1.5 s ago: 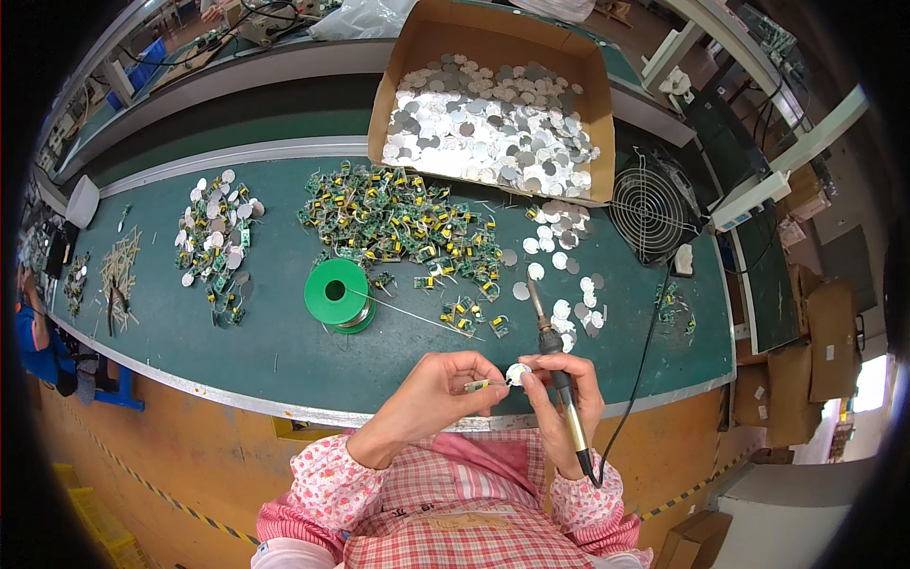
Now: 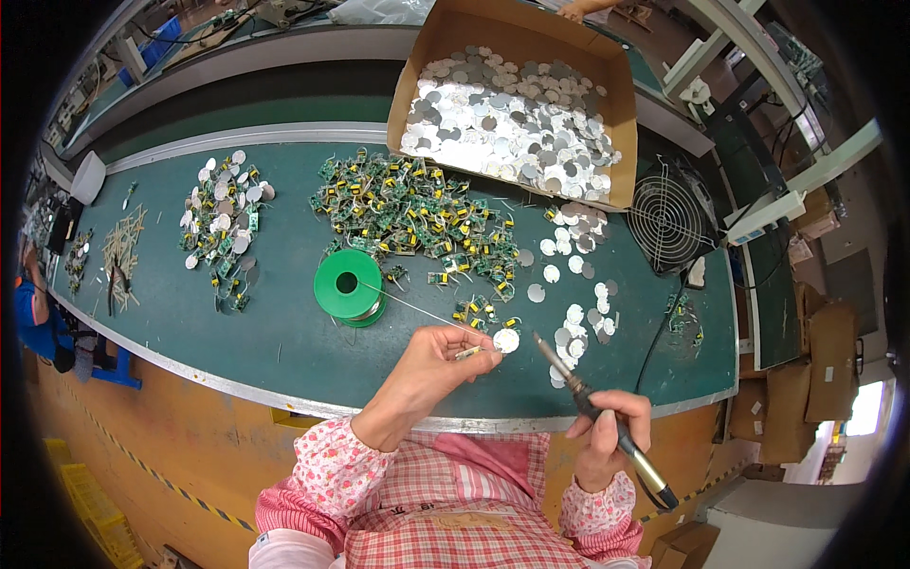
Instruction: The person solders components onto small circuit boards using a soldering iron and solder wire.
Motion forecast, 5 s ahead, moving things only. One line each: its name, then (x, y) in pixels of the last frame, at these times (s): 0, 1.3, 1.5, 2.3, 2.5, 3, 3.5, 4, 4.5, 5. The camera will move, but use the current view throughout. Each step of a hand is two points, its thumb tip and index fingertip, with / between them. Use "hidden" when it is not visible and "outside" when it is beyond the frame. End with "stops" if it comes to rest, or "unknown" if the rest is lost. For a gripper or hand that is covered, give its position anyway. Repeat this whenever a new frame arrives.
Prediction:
soldering iron: (603, 418) (597, 419) (595, 412) (588, 404) (558, 396) (551, 396) (566, 394) (568, 390) (566, 395) (575, 398)
white LED disc: (506, 340) (499, 350) (458, 410) (255, 289) stops
small green circuit board: (468, 351) (459, 363) (417, 415) (237, 308) stops
small green circuit board: (478, 323) (478, 323) (478, 323) (480, 344) (478, 372) (503, 384) (510, 388) (515, 386) (514, 399) (526, 393)
left hand: (498, 360)/(497, 352) (490, 369)/(489, 363) (434, 415)/(435, 404) (481, 356)/(475, 333) (476, 380)/(476, 357) (497, 400)/(499, 364) (502, 398)/(510, 359) (502, 394)/(513, 353) (519, 398)/(520, 365) (512, 390)/(519, 378)
right hand: (600, 407)/(597, 391) (599, 413)/(591, 399) (599, 398)/(590, 386) (577, 388)/(572, 374) (532, 383)/(539, 371) (517, 386)/(535, 373) (514, 390)/(542, 367) (523, 385)/(548, 365) (533, 388)/(550, 377) (535, 393)/(557, 381)

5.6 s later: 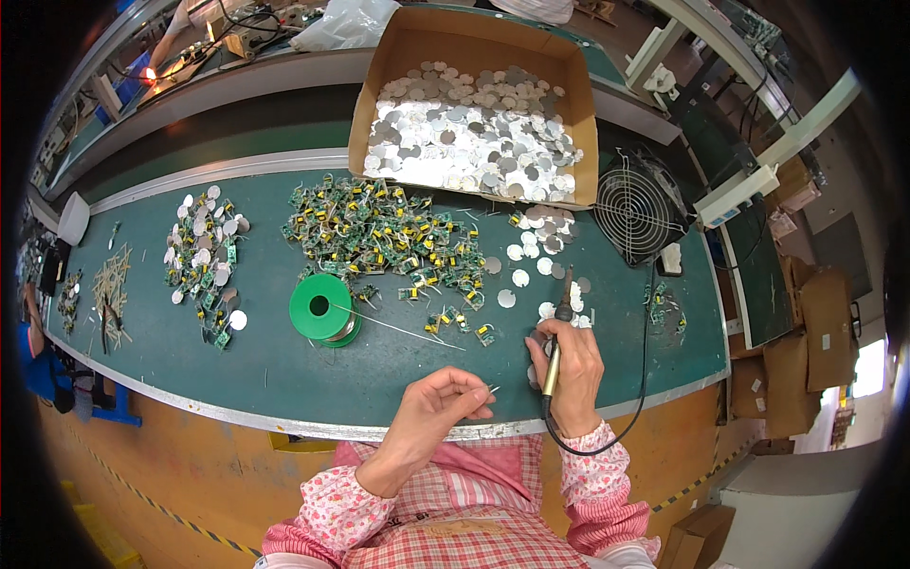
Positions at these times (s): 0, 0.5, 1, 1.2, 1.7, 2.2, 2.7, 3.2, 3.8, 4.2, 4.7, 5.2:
soldering iron: (557, 341) (572, 359) (570, 382) (565, 386) (560, 388) (551, 385) (549, 429) (545, 431) (521, 387) (513, 397) (547, 385) (542, 380)
small green circuit board: (466, 397) (466, 389) (476, 390) (476, 390) (473, 392) (467, 388) (439, 363) (443, 363) (445, 379) (443, 392) (468, 391) (463, 393)
white LED disc: (543, 346) (556, 359) (523, 377) (516, 384) (513, 388) (506, 383) (479, 352) (484, 354) (479, 368) (477, 382) (506, 380) (501, 380)
left hand: (481, 390)/(483, 386) (486, 386)/(484, 382) (498, 388)/(493, 382) (500, 387)/(495, 383) (496, 389)/(499, 378) (490, 383)/(492, 378) (462, 355)/(466, 352) (465, 359)/(469, 355) (460, 369)/(465, 367) (472, 393)/(471, 389) (492, 393)/(490, 389) (487, 394)/(483, 389)
right hand: (539, 339)/(548, 326) (560, 344)/(561, 334) (533, 377)/(548, 362) (523, 385)/(540, 370) (520, 389)/(532, 377) (525, 387)/(533, 362) (535, 419)/(542, 406) (530, 418)/(536, 407) (489, 376)/(503, 354) (492, 385)/(502, 366) (517, 376)/(528, 362) (510, 379)/(524, 364)

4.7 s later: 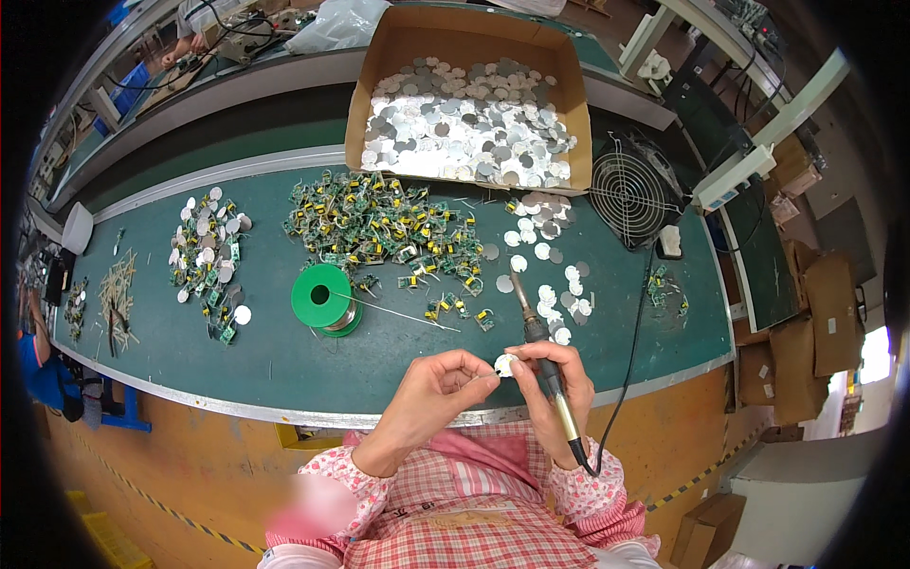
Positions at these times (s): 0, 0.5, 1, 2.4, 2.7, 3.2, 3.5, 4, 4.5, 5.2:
soldering iron: (547, 370) (542, 365) (540, 361) (564, 400) (549, 361) (515, 335) (547, 371) (535, 387) (548, 384) (561, 347)
small green circuit board: (469, 378) (464, 381) (464, 378) (437, 357) (364, 396) hidden hidden hidden hidden hidden
white LED disc: (506, 366) (502, 367) (502, 363) (474, 337) (398, 369) (227, 275) stops
small green circuit board: (483, 320) (483, 320) (483, 320) (483, 320) (483, 320) (481, 323) (494, 359) (489, 376) (490, 385) (461, 385)
left hand: (492, 379)/(491, 376) (488, 380)/(484, 376) (489, 375)/(489, 370) (462, 357)/(463, 353) (370, 386)/(366, 375) (377, 375)/(371, 351) (485, 374)/(486, 343) (477, 367)/(484, 358) (488, 385)/(492, 379) (475, 381)/(477, 374)
right hand: (517, 361)/(527, 346) (510, 364)/(523, 349) (509, 360)/(518, 344) (551, 390)/(549, 377) (522, 347)/(529, 329) (490, 338)/(504, 299) (497, 371)/(532, 331) (487, 391)/(518, 358) (509, 383)/(531, 361) (542, 341)/(553, 329)

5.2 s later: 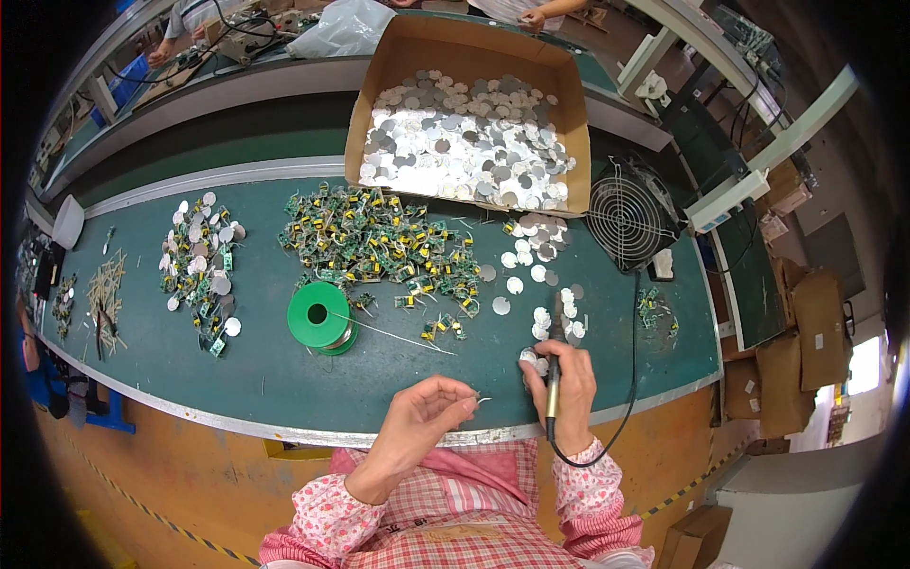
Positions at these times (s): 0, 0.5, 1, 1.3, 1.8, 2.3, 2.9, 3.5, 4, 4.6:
soldering iron: (555, 367) (558, 384) (545, 397) (544, 399) (540, 396) (562, 414) (535, 435) (548, 395) (534, 385) (536, 388)
small green circuit board: (458, 405) (462, 398) (465, 403) (467, 402) (466, 401) (437, 377) (434, 368) (437, 379) (455, 404) (458, 404)
white LED disc: (537, 364) (522, 380) (504, 401) (504, 401) (501, 401) (477, 368) (476, 359) (477, 369) (495, 388) (498, 391)
left hand: (470, 400)/(472, 393) (480, 397)/(480, 391) (489, 402)/(485, 397) (487, 404)/(488, 395) (484, 403)/(487, 396) (461, 372)/(463, 366) (458, 363)/(459, 358) (459, 372)/(462, 369) (480, 407)/(476, 401) (482, 403)/(475, 399)
right hand: (535, 360)/(547, 349) (523, 376)/(537, 364) (509, 395)/(522, 387) (508, 397)/(519, 390) (506, 397)/(515, 389) (538, 406)/(547, 384) (528, 427)/(525, 411) (527, 393)/(534, 373) (503, 388)/(515, 371) (505, 388)/(515, 372)

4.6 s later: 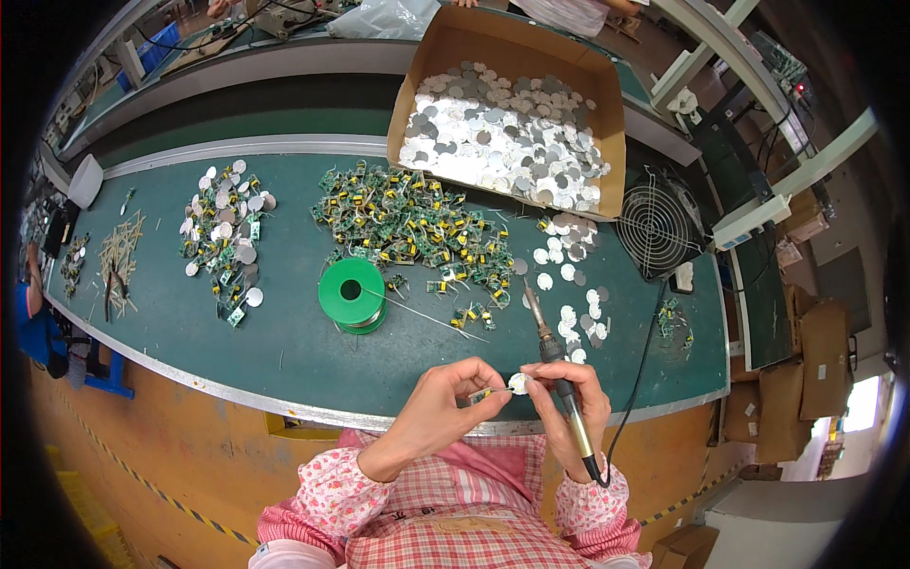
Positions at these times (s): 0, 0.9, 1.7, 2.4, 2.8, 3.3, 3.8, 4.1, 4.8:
soldering iron: (560, 383) (561, 424) (562, 425) (585, 395) (589, 397) (588, 399) (576, 397) (540, 383) (544, 396)
small green circuit board: (481, 394) (455, 350) (456, 354) hidden hidden hidden hidden hidden hidden
white LED disc: (520, 384) (491, 333) (492, 337) (252, 276) stops
small green circuit board: (458, 319) (458, 319) (458, 319) (458, 319) (457, 325) (457, 333) (457, 341) (447, 351) (500, 388)
left hand: (505, 394)/(497, 390) (480, 346)/(480, 344) (483, 350)/(483, 348) (246, 310)/(227, 288) (472, 312)/(458, 259) (482, 326)/(479, 290) (477, 370)/(479, 339) (450, 365)/(447, 335) (483, 383)/(495, 379)
right hand: (530, 381)/(542, 366) (553, 415)/(552, 395) (557, 419)/(554, 402) (581, 378)/(577, 361) (586, 382)/(580, 362) (580, 378)/(576, 361) (562, 375)/(555, 364) (521, 373)/(528, 359) (510, 394)/(530, 377)

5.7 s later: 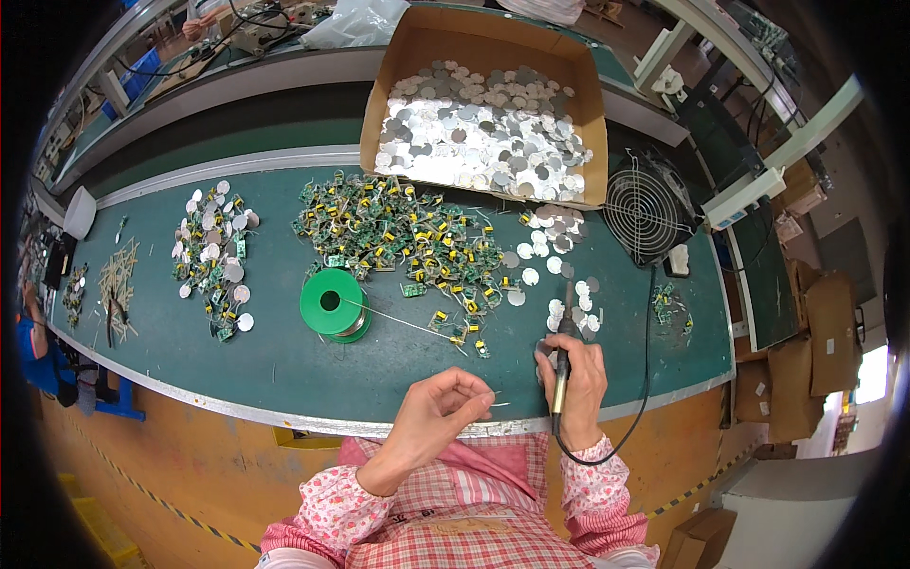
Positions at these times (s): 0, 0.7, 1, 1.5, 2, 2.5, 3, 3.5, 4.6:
soldering iron: (563, 358) (571, 374) (566, 385) (561, 388) (558, 432) (550, 425) (534, 437) (540, 372) (543, 377)
small green circuit board: (466, 401) (477, 395) (477, 392) (475, 391) (447, 362) (444, 357) (442, 358) (446, 368) (465, 391)
white LED disc: (545, 347) (528, 376) (519, 384) (515, 383) (485, 353) (479, 345) (477, 349) (484, 357) (503, 380)
left hand: (488, 399)/(487, 392) (503, 392)/(498, 387) (502, 389)/(503, 378) (500, 385)/(503, 379) (471, 355)/(475, 352) (466, 349)/(468, 347) (466, 352)/(470, 349) (470, 358)/(474, 354) (495, 390)/(492, 389)
right hand: (549, 354)/(558, 343) (538, 378)/(558, 363) (527, 388)/(550, 375) (523, 389)/(546, 375) (542, 420)/(553, 404) (533, 418)/(542, 399) (518, 424)/(528, 407) (509, 371)/(525, 346) (513, 376)/(524, 361)

